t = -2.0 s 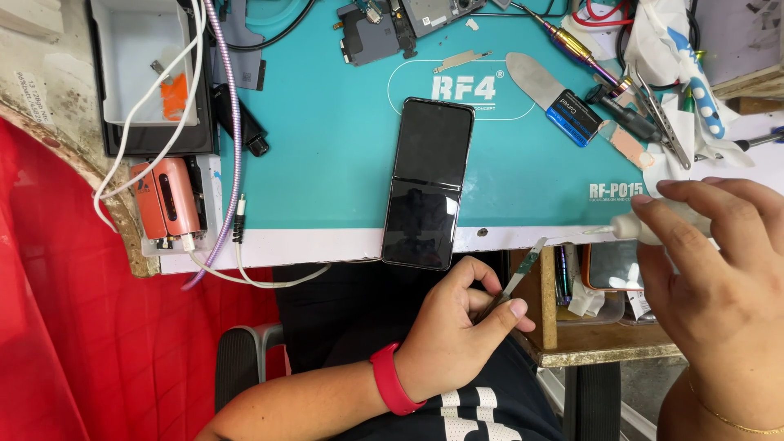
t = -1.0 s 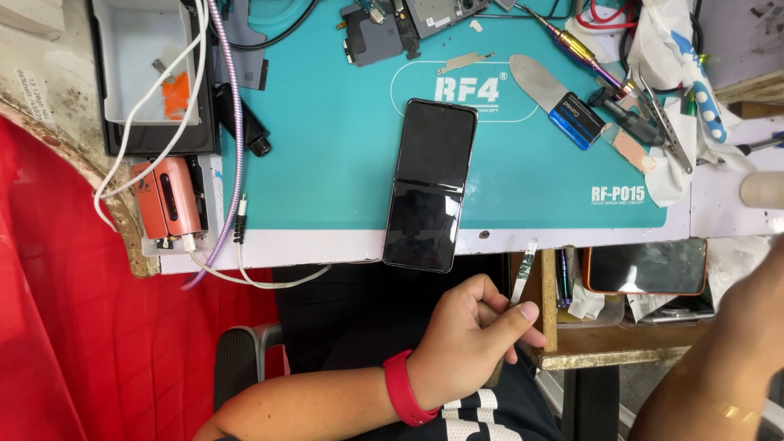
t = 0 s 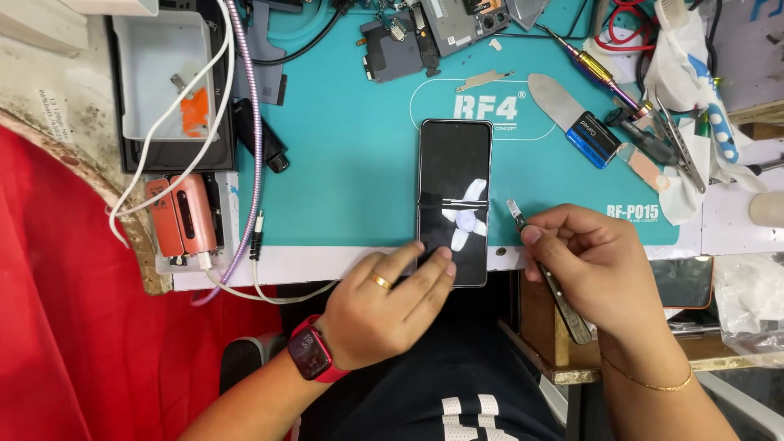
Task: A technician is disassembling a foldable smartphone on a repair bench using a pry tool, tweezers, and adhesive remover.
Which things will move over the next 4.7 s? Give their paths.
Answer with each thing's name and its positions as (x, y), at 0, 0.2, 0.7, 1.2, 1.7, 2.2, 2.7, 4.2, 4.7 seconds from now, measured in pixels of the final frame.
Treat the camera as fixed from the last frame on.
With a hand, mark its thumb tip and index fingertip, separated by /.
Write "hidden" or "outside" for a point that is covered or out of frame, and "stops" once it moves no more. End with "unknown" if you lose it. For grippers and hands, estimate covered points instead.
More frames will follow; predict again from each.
thin pry knife with dark handle: (549, 272) (545, 250) (526, 230) (520, 230) (512, 223) (510, 220) (508, 215) (507, 207) (507, 217)
left hand: (443, 272)/(449, 269) (469, 279)/(466, 279) (498, 282)/(489, 199) (493, 278)/(489, 198) stops
right hand: (529, 229)/(522, 242) (537, 222)/(526, 235) (523, 216)/(522, 231) (519, 218)/(520, 234) (513, 210)/(512, 223) (513, 209)/(513, 223) (511, 203)/(512, 219) (509, 199)/(512, 214) (509, 207)/(512, 222)

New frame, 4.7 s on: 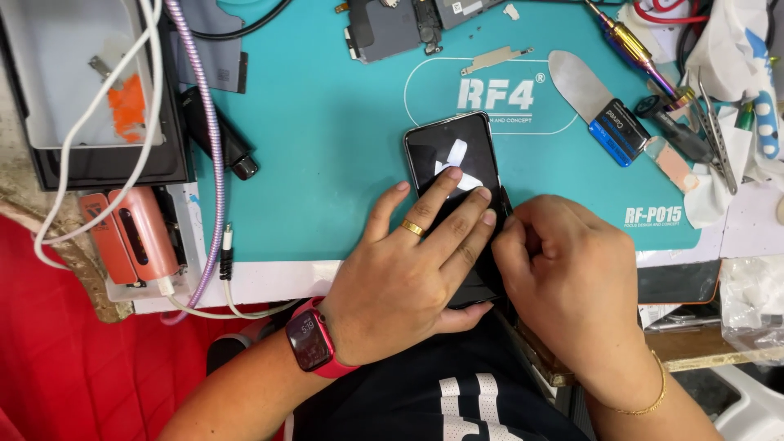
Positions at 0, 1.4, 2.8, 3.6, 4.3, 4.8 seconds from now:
black foldable smartphone: (461, 211) (447, 219) (423, 215) (443, 234) stops
thin pry knife with dark handle: (516, 229) (671, 255) (653, 253) (547, 305) (524, 295) (532, 295)
left hand: (493, 299)/(492, 211) (391, 287)/(439, 222) (407, 295)/(432, 250) (442, 250)/(413, 272) (442, 245)/(405, 261) (437, 238)/(399, 260)
right hand: (519, 217)/(521, 235) (644, 227)/(649, 209) (635, 227)/(646, 210) (548, 297)/(544, 275) (532, 285)/(513, 260) (542, 289)/(527, 265)

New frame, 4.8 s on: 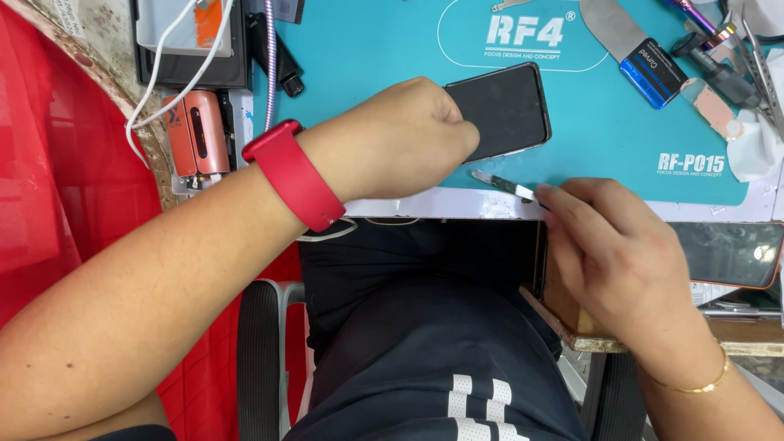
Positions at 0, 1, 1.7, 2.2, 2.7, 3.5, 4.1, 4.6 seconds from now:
thin pry knife with dark handle: (546, 201) (688, 163) (688, 163) (688, 163) (688, 163) (688, 163) (709, 160) (712, 177)
left hand: (456, 141)/(416, 141) (442, 189)/(433, 75) (440, 189)/(432, 79) (441, 190)/(431, 77) (441, 189)/(431, 78) (440, 187)/(433, 78) (442, 164)/(480, 158) (456, 156)/(488, 166)
right hand: (561, 212)/(546, 187) (475, 160)/(480, 163) (486, 149)/(486, 158) (505, 154)/(493, 149) (501, 155)/(496, 154) (510, 147)/(503, 162) (707, 178)/(726, 143) (714, 188)/(713, 163)

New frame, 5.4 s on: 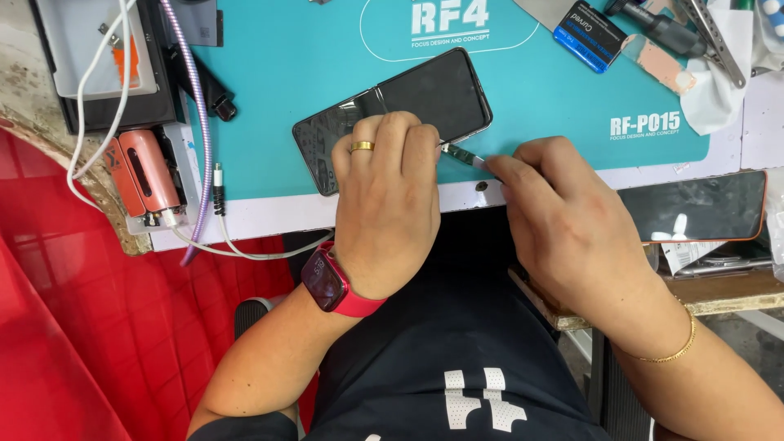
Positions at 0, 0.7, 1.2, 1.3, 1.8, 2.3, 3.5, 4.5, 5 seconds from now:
black foldable smartphone: (392, 121) (384, 122) (384, 138) (389, 147) (390, 138) (393, 130) (397, 127) (404, 127) (406, 128)
thin pry knife with dark handle: (512, 180) (598, 149) (531, 205) (505, 205) (501, 150) (511, 165) (473, 149) (496, 194) (505, 210)
left hand: (403, 157)/(429, 153) (436, 169)/(417, 137) (367, 214)/(324, 140) (386, 237)/(337, 163) (407, 215)/(413, 208) (447, 236)/(423, 169) (451, 197)/(428, 146) (459, 196)/(428, 153) (458, 198)/(428, 154)
right hand: (522, 181)/(492, 154) (618, 164)/(594, 135) (539, 202)/(539, 196) (513, 202)/(510, 199) (496, 122)/(500, 147) (502, 146)/(498, 149) (470, 132)/(473, 150) (493, 181)/(493, 190) (502, 195)/(504, 205)

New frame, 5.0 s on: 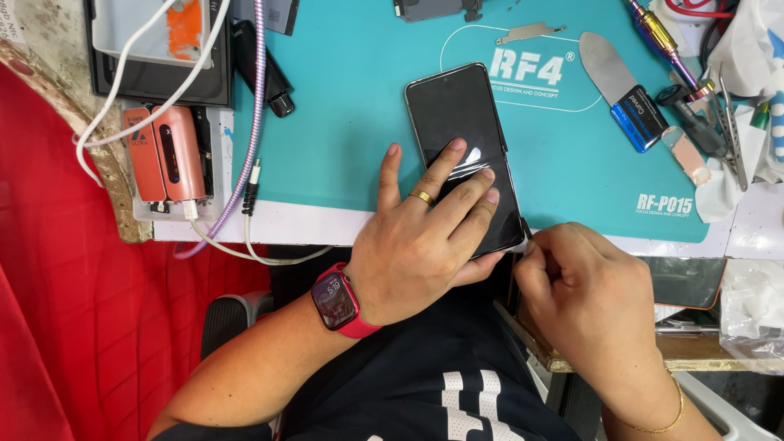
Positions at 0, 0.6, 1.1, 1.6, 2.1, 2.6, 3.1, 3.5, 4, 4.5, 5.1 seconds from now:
thin pry knife with dark handle: (543, 261) (546, 266) (536, 241) (528, 213) (563, 215) (691, 196) stops
small translucent needle-tip squeeze bottle: hidden hidden hidden hidden hidden outside outside (587, 281) (512, 288) (522, 280) (548, 340)
left hand: (502, 243)/(489, 197) (500, 241)/(492, 198) (499, 236)/(489, 199) (496, 237)/(493, 197) (498, 235)/(489, 196) (501, 248)/(488, 198) (482, 232)/(488, 194) (450, 221)/(476, 200) (448, 217)/(474, 197) stops
right hand: (542, 247)/(542, 257) (542, 250)/(541, 258) (535, 223)/(534, 230) (529, 198)/(526, 207) (562, 196)/(558, 199) outside outside (576, 297)/(599, 249) (510, 287)/(509, 255) (521, 273)/(522, 243) (547, 333)/(548, 293)

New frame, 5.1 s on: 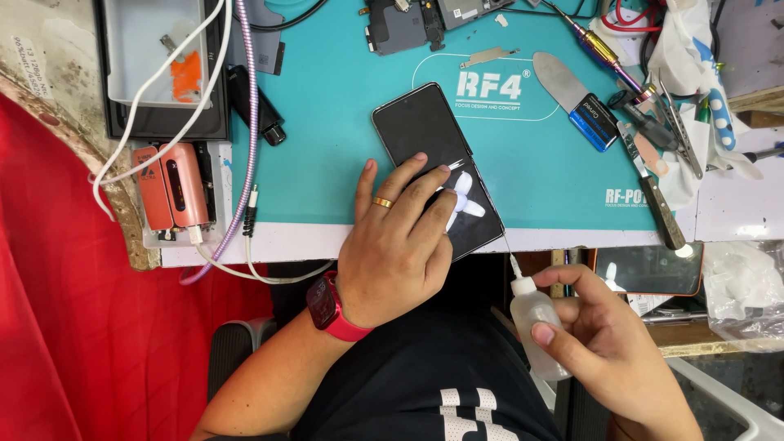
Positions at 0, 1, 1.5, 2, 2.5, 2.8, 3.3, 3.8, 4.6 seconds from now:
thin pry knife with dark handle: (649, 187) (644, 169) (540, 206) (508, 202) (505, 214) (514, 234) (499, 206) (499, 207) (519, 251)
small translucent needle-tip squeeze bottle: (539, 331) (778, 204) (778, 204) (778, 204) hidden hidden hidden hidden hidden
left hand: (429, 224)/(453, 201) (434, 225)/(454, 199) (491, 267)/(472, 189) (488, 244)/(472, 184) (490, 241)/(470, 185) (492, 237)/(469, 185) (484, 237)/(472, 184) stops
right hand: (538, 325)/(536, 288) (645, 175)/(650, 158) (525, 191)/(521, 191) (506, 188)/(505, 203) (506, 205)/(504, 214) (515, 222)/(513, 233) (501, 199)/(501, 210) (500, 198)/(498, 207) (515, 239)/(517, 246)

